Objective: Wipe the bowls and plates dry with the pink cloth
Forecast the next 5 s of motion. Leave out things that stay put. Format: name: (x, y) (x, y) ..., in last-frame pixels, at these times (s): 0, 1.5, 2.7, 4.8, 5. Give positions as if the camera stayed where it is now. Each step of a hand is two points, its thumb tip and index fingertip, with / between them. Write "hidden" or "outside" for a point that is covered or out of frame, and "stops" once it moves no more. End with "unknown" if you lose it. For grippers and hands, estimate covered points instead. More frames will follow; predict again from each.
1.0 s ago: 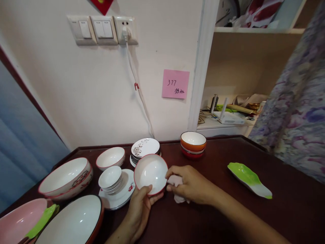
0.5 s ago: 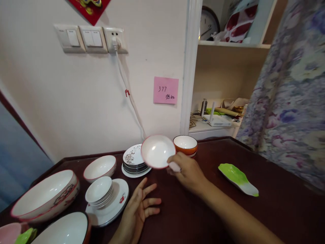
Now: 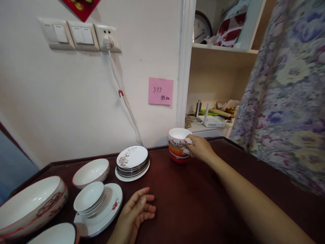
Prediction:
pink cloth: (187, 143) (199, 136) (189, 147) (138, 220) (152, 202)
orange bowl with white inside: (53, 236) (53, 236) (53, 236) (108, 201) (135, 186)
right hand: (184, 142)/(186, 143) (199, 125)/(196, 129) (185, 148)/(189, 148) (133, 223)/(119, 226) (152, 204)/(142, 205)

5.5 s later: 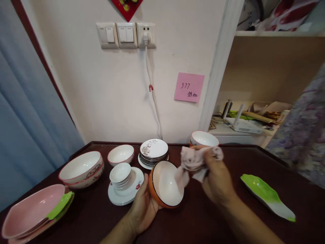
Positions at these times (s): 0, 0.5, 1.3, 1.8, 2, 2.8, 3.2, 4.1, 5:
pink cloth: (196, 161) (163, 190) (173, 187) (173, 184) (175, 189) (173, 196) (176, 183) (180, 195) (182, 201)
orange bowl with white inside: (167, 184) (164, 185) (164, 172) (160, 173) (159, 177) (161, 177) (163, 174) (163, 180) (164, 180)
left hand: (150, 176)/(163, 172) (152, 175)/(162, 172) (160, 190)/(160, 170) (156, 186)/(159, 169) (157, 191)/(160, 172) (153, 181)/(162, 173) (160, 192)/(160, 170) (156, 185)/(163, 174) (159, 192)/(159, 169)
right hand: (200, 153)/(190, 150) (165, 192)/(158, 179) (164, 195)/(160, 180) (170, 198)/(158, 191) (165, 199)/(157, 184) (163, 207)/(155, 194) (164, 191)/(157, 177) (169, 217)/(160, 197) (169, 180)/(164, 193)

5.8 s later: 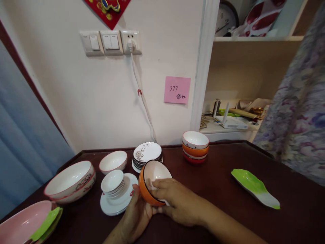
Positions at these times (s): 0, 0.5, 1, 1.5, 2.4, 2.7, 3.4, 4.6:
pink cloth: (152, 184) (153, 198) (154, 216) (163, 194) (171, 201) (173, 189) (174, 182) (183, 178)
orange bowl with white inside: (154, 182) (158, 186) (153, 189) (154, 181) (156, 182) (158, 175) (160, 176) (156, 183)
left hand: (138, 183)/(158, 179) (146, 189)/(152, 174) (138, 182)/(157, 186) (148, 192)/(152, 178) (145, 186)/(158, 183) (146, 187)/(162, 184) (156, 201)/(159, 178) (138, 183)/(153, 179)

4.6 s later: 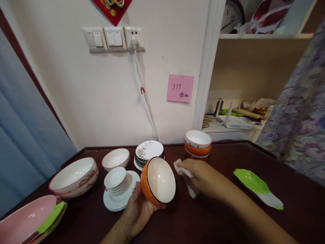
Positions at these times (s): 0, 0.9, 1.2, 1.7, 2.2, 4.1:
pink cloth: (186, 176) (174, 165) (175, 164) (176, 163) (177, 167) (161, 173)
orange bowl with white inside: (158, 181) (169, 184) (161, 182) (166, 181) (162, 179) (168, 197)
left hand: (140, 180)/(155, 177) (165, 199)/(166, 178) (162, 193)/(163, 179) (163, 190)/(162, 178) (160, 188)/(163, 178) (162, 192)/(160, 182)
right hand: (184, 173)/(176, 173) (178, 171)/(168, 159) (172, 175)/(168, 159) (178, 173)/(171, 157) (170, 173)/(167, 163) (172, 166)/(160, 175)

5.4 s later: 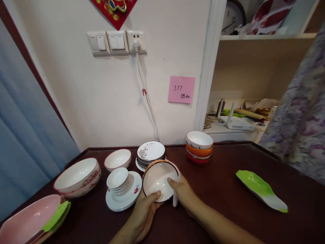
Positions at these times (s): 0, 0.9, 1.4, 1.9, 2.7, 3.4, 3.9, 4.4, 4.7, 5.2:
pink cloth: (176, 190) (175, 163) (180, 183) (175, 193) (158, 169) (172, 168) (178, 170) (151, 191) (165, 171) (167, 189)
orange bowl with white inside: (160, 181) (168, 186) (163, 179) (160, 182) (165, 191) (163, 191) (161, 188) (158, 176) (164, 171) (159, 183)
left hand: (159, 189)/(156, 173) (162, 187)/(160, 174) (160, 185)/(157, 173) (158, 186)/(155, 174) (162, 190)/(160, 180) (163, 194)/(163, 182) (161, 192)/(157, 180) (156, 185)/(161, 186) (150, 180)/(157, 174) (144, 177)/(160, 175)
right hand: (168, 175)/(165, 170) (174, 170)/(172, 161) (170, 174)/(168, 166) (166, 178)/(164, 170) (174, 166)/(159, 173) (185, 190)/(163, 166) (175, 184)/(166, 165) (166, 200)/(158, 186) (167, 194)/(164, 191) (172, 213)/(173, 205)

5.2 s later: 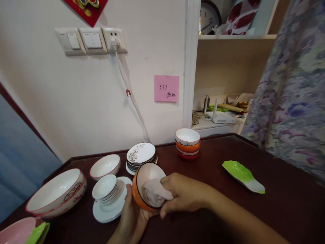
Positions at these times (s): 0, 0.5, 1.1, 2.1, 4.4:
pink cloth: (156, 192) (163, 197) (191, 139) (204, 134) (80, 175)
orange bowl with white inside: (149, 187) (144, 181) (177, 125) (187, 132) (178, 144)
white patterned bowl with red rim: (56, 191) (56, 191) (56, 191) (56, 191) (3, 198)
left hand: (133, 182)/(150, 178) (129, 181)/(147, 174) (144, 182)/(153, 177) (149, 187)/(156, 181) (141, 190)/(148, 188)
right hand: (161, 216)/(163, 207) (165, 204)/(157, 196) (187, 141)/(187, 142) (201, 131)/(198, 132) (81, 179)/(74, 182)

